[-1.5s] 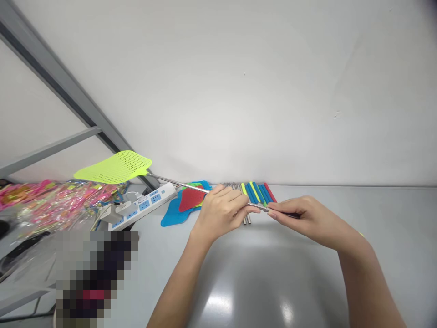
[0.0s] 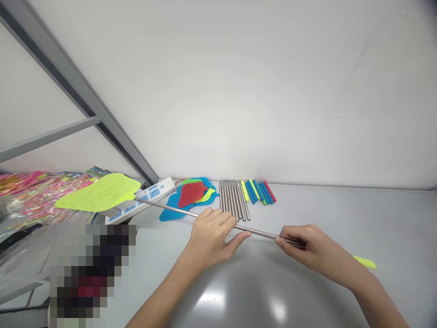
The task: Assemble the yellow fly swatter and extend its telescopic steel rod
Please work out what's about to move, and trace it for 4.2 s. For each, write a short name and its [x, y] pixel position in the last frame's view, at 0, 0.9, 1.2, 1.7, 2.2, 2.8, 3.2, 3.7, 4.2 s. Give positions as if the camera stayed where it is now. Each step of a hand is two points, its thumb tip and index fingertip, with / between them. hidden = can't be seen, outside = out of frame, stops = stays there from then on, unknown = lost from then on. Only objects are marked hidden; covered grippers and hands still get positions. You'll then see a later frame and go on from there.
yellow fly swatter with telescopic steel rod: [191, 214] [200, 213] [200, 209] [200, 212] [203, 217] [188, 233] [182, 241] [174, 235] [161, 242]
left hand: [246, 232]/[230, 233] [243, 232]/[236, 232] [240, 232]/[234, 233] [244, 235]/[235, 236] [248, 238]/[240, 238] [238, 256]/[224, 252] [238, 263]/[220, 257] [230, 258]/[212, 252] [217, 258]/[199, 257]
right hand: [281, 241]/[297, 255] [252, 237]/[251, 249] [253, 238]/[254, 255] [252, 239]/[253, 257] [253, 239]/[254, 255] [260, 260]/[256, 280] [275, 276]/[262, 282] [278, 274]/[267, 282] [271, 274]/[261, 284]

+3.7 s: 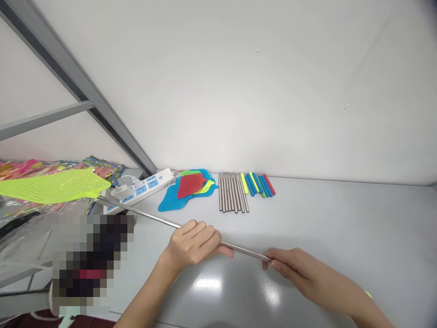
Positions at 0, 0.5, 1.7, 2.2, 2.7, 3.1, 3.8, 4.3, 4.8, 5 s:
yellow fly swatter with telescopic steel rod: [172, 224] [159, 231] [194, 208] [197, 208] [195, 207] [200, 208] [210, 181] stops
left hand: [228, 247]/[210, 241] [215, 247]/[197, 246] [237, 226]/[233, 224] [243, 226]/[238, 222] [243, 215]/[240, 211] [249, 210]/[242, 214] [294, 195]/[271, 197] [282, 191]/[258, 195] [287, 192]/[260, 194] [284, 189]/[258, 193]
right hand: [275, 262]/[263, 270] [268, 263]/[258, 272] [276, 243]/[284, 260] [286, 225]/[280, 232] [298, 208]/[290, 211] [318, 193]/[324, 210] [343, 184]/[342, 201] [404, 177]/[390, 200] [400, 180]/[392, 201] [407, 181]/[402, 202]

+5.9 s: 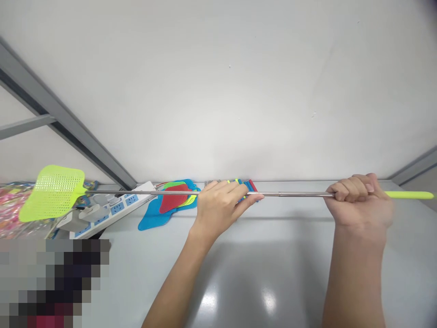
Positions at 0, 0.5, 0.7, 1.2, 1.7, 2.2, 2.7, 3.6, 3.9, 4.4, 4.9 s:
yellow fly swatter with telescopic steel rod: [193, 192] [189, 191] [190, 191] [190, 194] [247, 195] [246, 199] [255, 201] [251, 200] [251, 194] [259, 189] [268, 193]
left hand: [259, 195]/[241, 199] [249, 194]/[235, 197] [251, 196]/[241, 194] [250, 200]/[242, 196] [233, 194]/[235, 198] [229, 202]/[230, 193] [200, 200]/[199, 211] [201, 198]/[194, 211] [201, 194]/[197, 202] [206, 191]/[202, 200] [212, 191]/[208, 202]
right hand: [365, 179]/[369, 194] [370, 178]/[375, 192] [377, 181]/[383, 192] [394, 194]/[402, 197] [390, 190]/[399, 196] [387, 197]/[396, 203] [396, 203]/[409, 205] [377, 197]/[383, 200] [374, 194]/[369, 189] [375, 187]/[387, 187] [384, 194]/[394, 188]

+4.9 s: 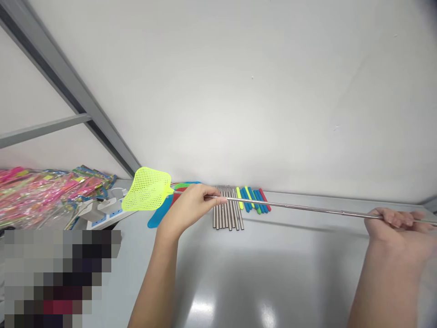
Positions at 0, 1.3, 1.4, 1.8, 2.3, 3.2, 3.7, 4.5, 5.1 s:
yellow fly swatter with telescopic steel rod: [281, 205] [298, 205] [301, 205] [310, 206] [315, 202] [310, 203] [309, 204] [313, 206] [313, 206]
left hand: [224, 197]/[219, 208] [253, 200]/[250, 203] [249, 198]/[249, 200] [229, 189]/[230, 192] [240, 194]/[236, 203] [243, 202]/[239, 214] [245, 202]/[241, 211] stops
right hand: [418, 222]/[431, 218] [270, 186]/[259, 202] [266, 186]/[259, 204] [271, 187]/[269, 210] [282, 185]/[279, 212] [277, 192]/[291, 214] [274, 190]/[284, 215] [277, 190]/[284, 217] [277, 191]/[283, 219]

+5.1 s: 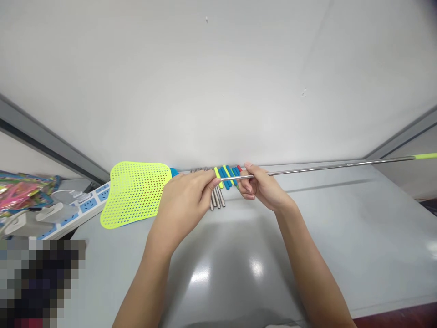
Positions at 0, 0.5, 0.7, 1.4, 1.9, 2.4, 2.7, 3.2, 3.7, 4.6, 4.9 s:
yellow fly swatter with telescopic steel rod: [280, 173] [279, 172] [278, 171] [289, 170] [306, 168] [305, 174] [305, 172] [299, 173] [295, 175] [301, 173] [307, 172]
left hand: [218, 181]/[211, 192] [221, 181]/[214, 192] [223, 181]/[215, 193] [227, 183]/[233, 184] [202, 173]/[199, 153] [177, 161]/[156, 149] [180, 161]/[149, 151] [191, 163]/[159, 153] [196, 164]/[162, 153] [178, 163]/[153, 151] [184, 164]/[163, 164]
right hand: [247, 164]/[254, 191] [244, 165]/[252, 192] [241, 164]/[249, 192] [251, 163]/[264, 183] [269, 157]/[282, 180] [260, 163]/[272, 186] [258, 164]/[269, 188] [254, 163]/[263, 188] [250, 163]/[258, 190] [259, 163]/[273, 188] [264, 165]/[281, 185]

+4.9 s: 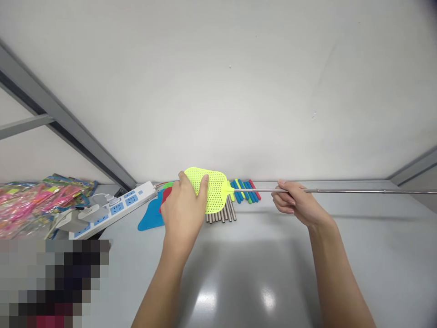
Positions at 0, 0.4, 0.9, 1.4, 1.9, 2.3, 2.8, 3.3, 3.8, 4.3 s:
yellow fly swatter with telescopic steel rod: [321, 190] [320, 191] [317, 189] [307, 195] [300, 186] [277, 193] [272, 199] stops
left hand: [207, 177]/[188, 176] [215, 179]/[192, 174] [216, 180]/[187, 174] [228, 194]/[213, 184] [233, 197]/[229, 210] [234, 201]/[228, 216] [227, 212]/[230, 225] [233, 205]/[227, 222] [240, 206]/[236, 222] [244, 206]/[242, 222]
right hand: [279, 181]/[296, 201] [275, 180]/[291, 202] [273, 180]/[287, 203] [260, 185]/[274, 206] [272, 174]/[274, 195] [303, 177]/[310, 185] [306, 179]/[309, 193] [315, 177]/[315, 194] [311, 177]/[310, 194] [306, 176]/[306, 194]

